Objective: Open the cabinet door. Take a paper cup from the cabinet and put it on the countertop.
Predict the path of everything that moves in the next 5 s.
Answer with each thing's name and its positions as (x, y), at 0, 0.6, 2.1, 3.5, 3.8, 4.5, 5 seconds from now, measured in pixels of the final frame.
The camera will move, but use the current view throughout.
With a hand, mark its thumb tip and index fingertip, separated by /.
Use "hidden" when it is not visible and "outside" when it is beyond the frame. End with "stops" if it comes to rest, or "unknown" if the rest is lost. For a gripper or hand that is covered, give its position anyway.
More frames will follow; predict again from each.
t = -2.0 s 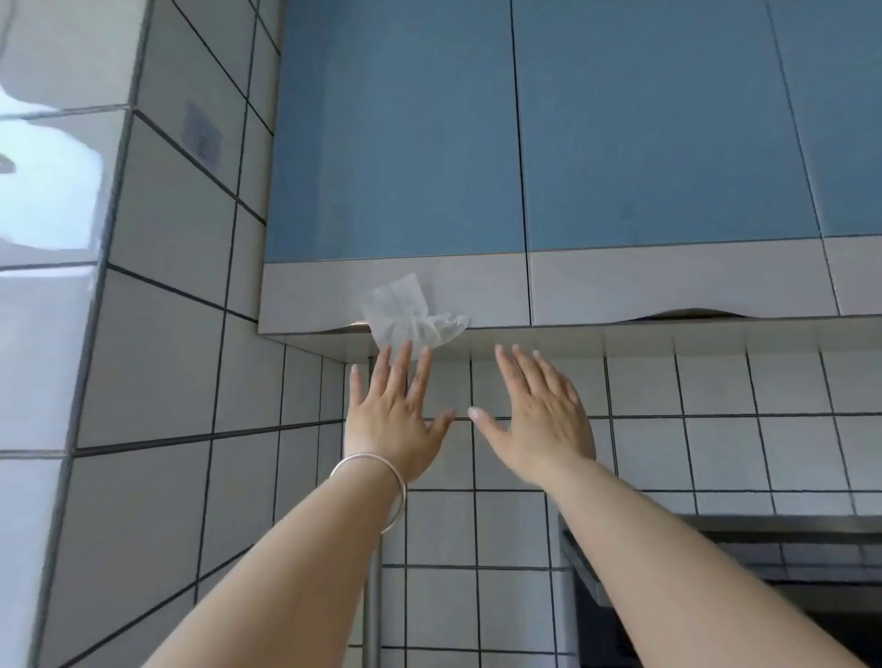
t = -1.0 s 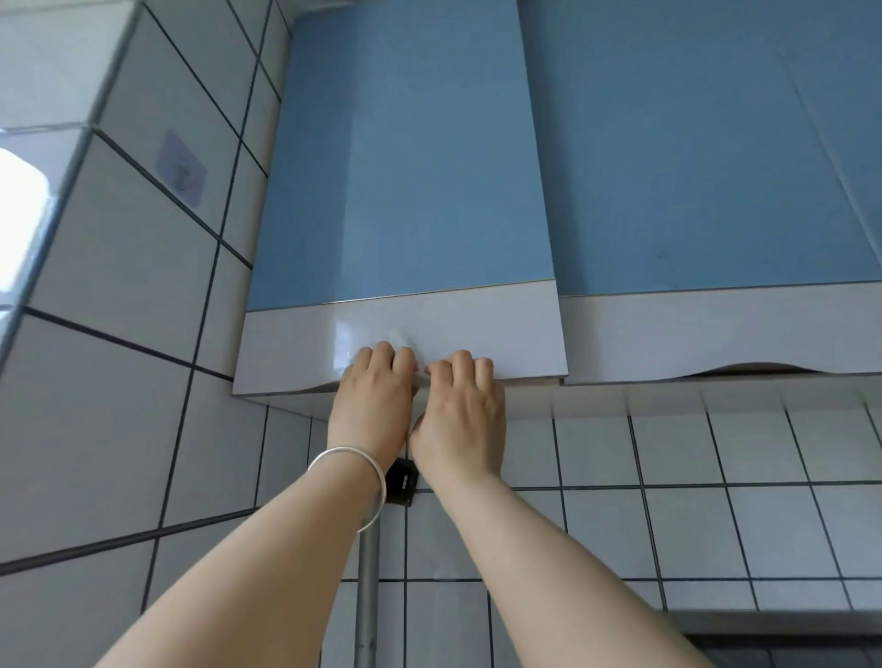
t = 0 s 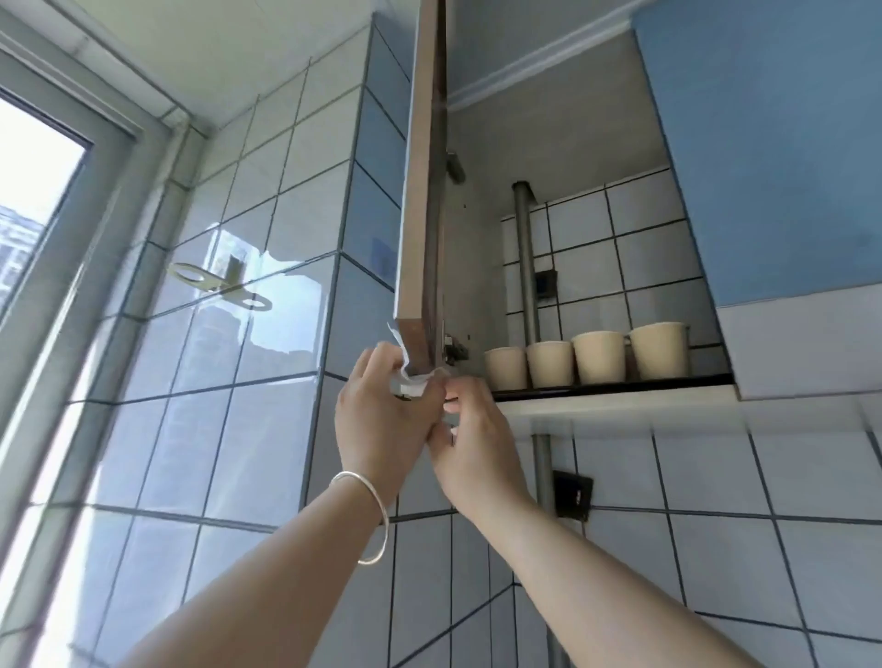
blue cabinet door: (422, 172) (341, 197) (379, 298) (379, 298) (379, 298) (379, 298) hidden
tan paper cup: (599, 358) (599, 358) (599, 358) (583, 334) (560, 363) outside hidden
tan paper cup: (660, 351) (660, 351) (640, 354) (639, 322) (627, 361) outside hidden
left hand: (435, 374)/(413, 376) (343, 371)/(335, 381) (593, 365)/(571, 349) (603, 315)/(577, 335) (592, 336)/(561, 355) outside/(299, 644) unknown
right hand: (430, 416)/(428, 390) (356, 410)/(344, 367) (634, 357)/(653, 327) (593, 322)/(642, 300) (576, 351)/(614, 340) outside/(384, 639) unknown

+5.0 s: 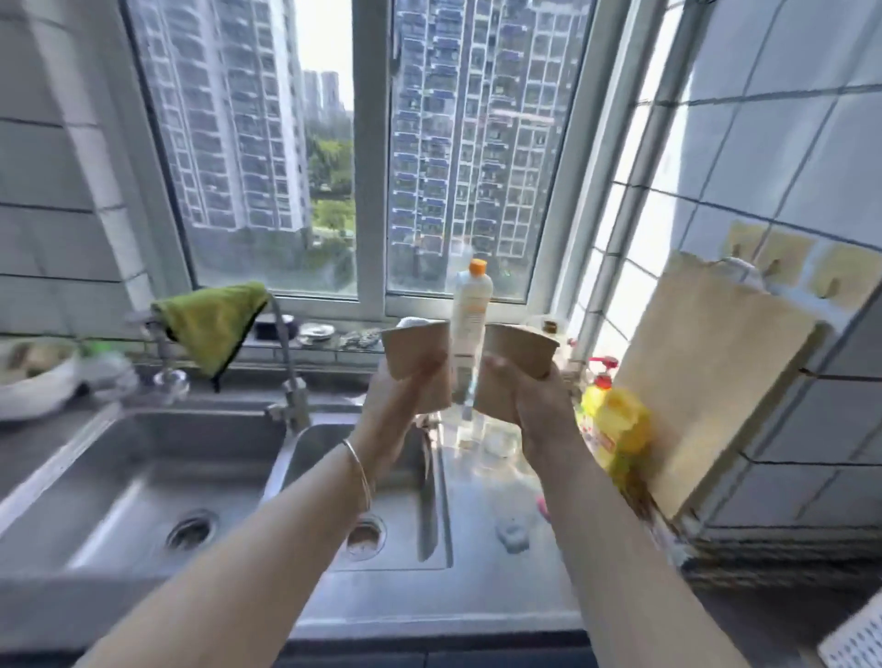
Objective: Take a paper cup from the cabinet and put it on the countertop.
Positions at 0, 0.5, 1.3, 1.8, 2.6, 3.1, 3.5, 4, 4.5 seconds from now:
tan paper cup: (419, 365) outside hidden hidden hidden hidden hidden hidden hidden
tan paper cup: (513, 370) (99, 478) outside outside outside outside outside stops
left hand: (456, 345)/(446, 347) outside unknown
right hand: (477, 360)/(493, 344) (0, 491)/(59, 468) outside unknown

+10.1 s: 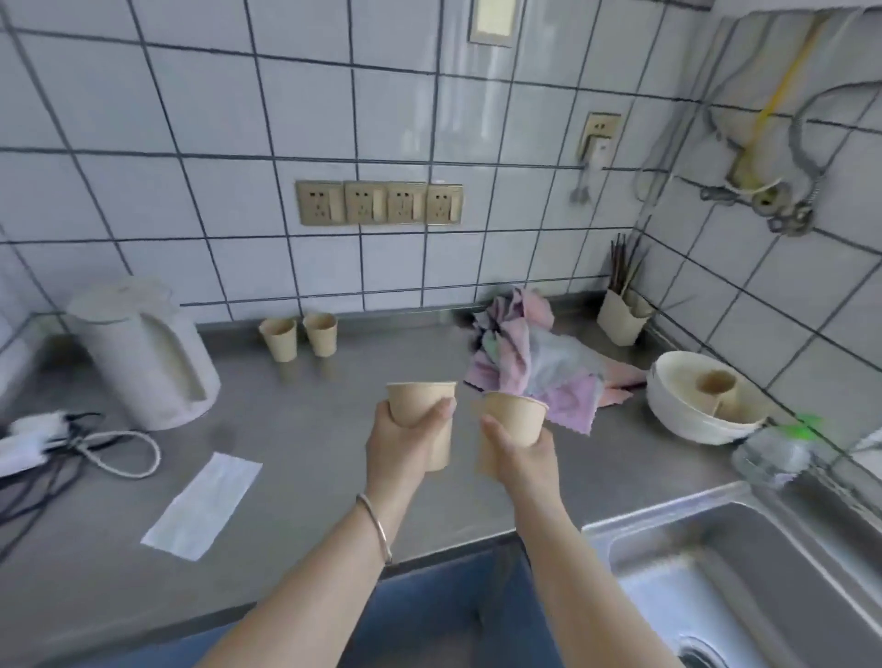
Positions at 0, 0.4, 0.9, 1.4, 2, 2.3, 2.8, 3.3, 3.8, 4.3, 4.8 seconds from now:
tan paper cup: (422, 423) (352, 354) (365, 327) (366, 325) (365, 329) (365, 330) (365, 330) (365, 330) hidden hidden hidden
tan paper cup: (509, 434) (413, 364) (408, 329) stops
left hand: (453, 398)/(425, 404) (368, 333)/(353, 345) (383, 319)/(366, 321) (385, 333)/(362, 320) (382, 339)/(357, 322) (379, 350)/(342, 332) (389, 368)/(380, 355) (557, 522)/(561, 504) unknown
right hand: (482, 418)/(502, 420) (389, 349)/(412, 356) (389, 325)/(404, 323) (391, 333)/(409, 320) (389, 338)/(407, 324) (406, 350)/(424, 338) (409, 389)/(428, 387) (576, 548)/(603, 560) unknown

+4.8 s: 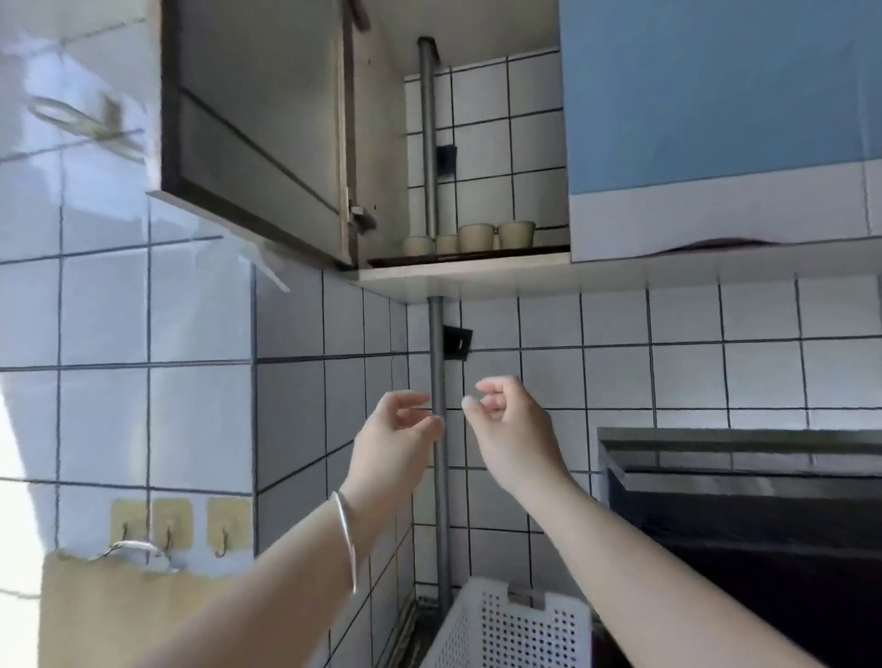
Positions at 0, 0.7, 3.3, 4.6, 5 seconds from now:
left hand: (436, 416)/(431, 395) (477, 223)/(462, 207) unknown
right hand: (468, 392)/(476, 378) (518, 209)/(529, 187) unknown

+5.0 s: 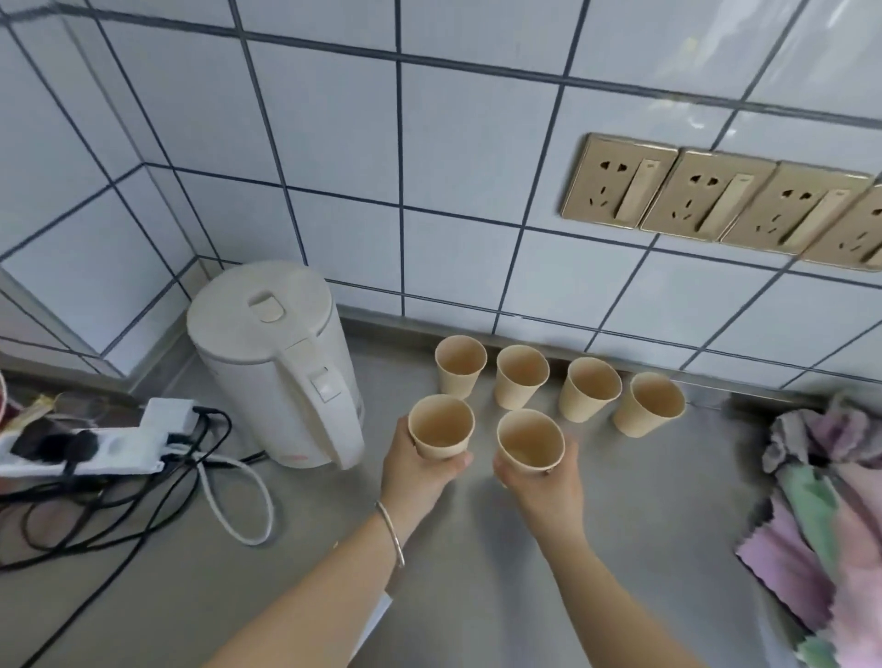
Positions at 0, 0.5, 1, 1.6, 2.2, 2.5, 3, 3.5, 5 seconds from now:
tan paper cup: (529, 445) (523, 428) (517, 427) (507, 436) (507, 436) hidden hidden hidden hidden
left hand: (472, 460)/(437, 421) (471, 445)/(436, 407) (466, 456)/(423, 406) (466, 520)/(421, 458) outside unknown
right hand: (494, 461)/(534, 432) (495, 447)/(530, 417) (489, 459)/(530, 422) (516, 526)/(562, 508) outside unknown

